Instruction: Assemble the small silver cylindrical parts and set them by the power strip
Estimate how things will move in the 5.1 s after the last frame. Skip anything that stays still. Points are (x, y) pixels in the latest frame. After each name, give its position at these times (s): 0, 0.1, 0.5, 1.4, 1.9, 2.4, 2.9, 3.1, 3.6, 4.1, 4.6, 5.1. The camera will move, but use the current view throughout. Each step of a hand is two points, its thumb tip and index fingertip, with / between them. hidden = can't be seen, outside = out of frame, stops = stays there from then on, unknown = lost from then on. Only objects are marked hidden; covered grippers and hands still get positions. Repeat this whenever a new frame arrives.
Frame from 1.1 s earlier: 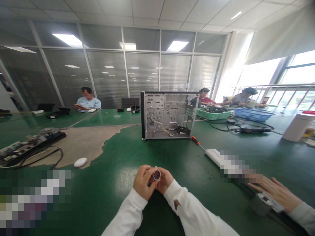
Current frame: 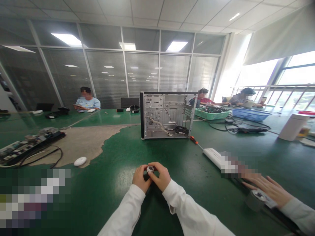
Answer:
left hand: (149, 176)/(150, 169) (149, 176)/(150, 169) (149, 177)/(150, 169) (151, 177)/(151, 169) (151, 177)/(151, 168) (146, 174)/(145, 166) (147, 176)/(144, 165) (147, 176)/(144, 166) (144, 178)/(144, 166) (143, 177)/(144, 165) (141, 177)/(144, 165) (141, 177)/(147, 170)
right hand: (151, 174)/(148, 166) (151, 174)/(148, 166) (151, 174)/(148, 167) (153, 171)/(149, 168) (156, 166)/(153, 165) (161, 167)/(161, 166) (173, 155)/(175, 156) (172, 156)/(174, 156) (170, 158)/(172, 156) (169, 159)/(170, 156) (166, 160)/(165, 157) (148, 182)/(148, 167)

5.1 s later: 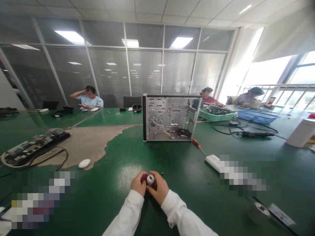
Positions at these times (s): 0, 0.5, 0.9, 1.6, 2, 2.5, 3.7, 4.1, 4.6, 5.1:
silver metal cylinder: (151, 181) (183, 204) outside (263, 212) (264, 217) stops
right hand: (150, 188)/(150, 174) (182, 211)/(182, 199) (271, 235)/(286, 235) (255, 211)/(267, 206) (257, 215)/(272, 208) (266, 222)/(282, 215) (239, 196)/(239, 191) (265, 204)/(263, 200) (267, 208)/(266, 205) (265, 213)/(269, 212)

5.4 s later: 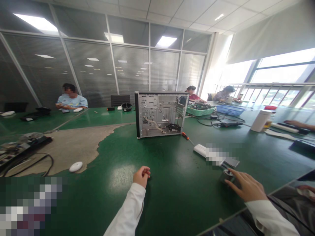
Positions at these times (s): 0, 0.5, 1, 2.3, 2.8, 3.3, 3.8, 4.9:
silver metal cylinder: (227, 176) (228, 176) (179, 166) (149, 162) (150, 165) (151, 163) (152, 160) (147, 163)
left hand: (146, 175)/(149, 170) (146, 175)/(150, 170) (146, 175)/(149, 169) (151, 168)/(149, 158) (150, 164)/(147, 157) (146, 160)/(148, 157) (150, 166)/(148, 159) (149, 163)/(146, 160)
right hand: (229, 181)/(229, 169) (226, 177)/(227, 171) (179, 169)/(178, 162) (153, 168)/(149, 156) (154, 160)/(152, 156) (156, 158)/(155, 158) (158, 156)/(157, 156) (153, 160)/(151, 167)

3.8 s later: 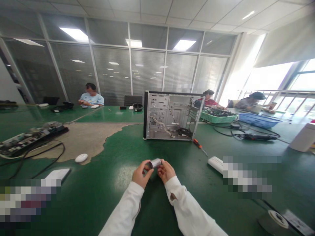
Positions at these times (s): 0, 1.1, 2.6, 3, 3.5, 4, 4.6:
silver metal cylinder: (155, 164) (148, 166) (159, 167) (155, 171) (153, 172) (149, 169) (147, 168)
left hand: (152, 170)/(150, 162) (150, 167)/(148, 163) (157, 176)/(156, 168) (152, 178)/(154, 168) (155, 177)/(155, 169) (150, 174)/(149, 165) (149, 174)/(147, 165)
right hand: (162, 160)/(160, 161) (156, 164)/(153, 172) (156, 170)/(158, 160) (153, 176)/(154, 162) (155, 170)/(153, 167) (162, 167)/(160, 166) (172, 170)/(166, 162)

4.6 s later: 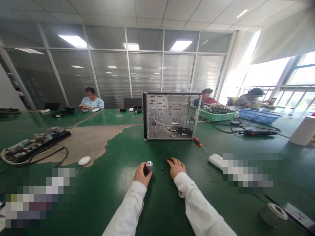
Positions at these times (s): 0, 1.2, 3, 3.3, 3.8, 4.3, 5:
silver metal cylinder: (148, 168) (150, 169) (290, 233) (272, 215) (265, 212) stops
left hand: (151, 174)/(148, 165) (152, 175)/(150, 166) (160, 185)/(162, 177) (161, 184)/(162, 176) (160, 182)/(161, 175) stops
right hand: (173, 169)/(167, 161) (170, 169)/(164, 163) outside/(290, 219) (262, 214)/(269, 201) (182, 193)/(174, 179) (172, 178)/(169, 179) unknown

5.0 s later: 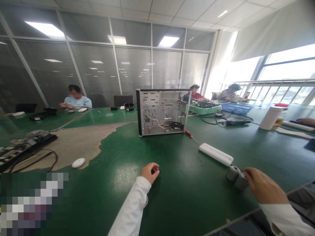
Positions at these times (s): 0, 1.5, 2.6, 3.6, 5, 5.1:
silver metal cylinder: (233, 174) (229, 178) (147, 163) (149, 160) (154, 156) (154, 157)
left hand: (157, 172)/(159, 168) (157, 174)/(159, 170) (150, 171)/(148, 159) (149, 163)/(150, 157) (148, 161)/(146, 156) (149, 161)/(147, 156)

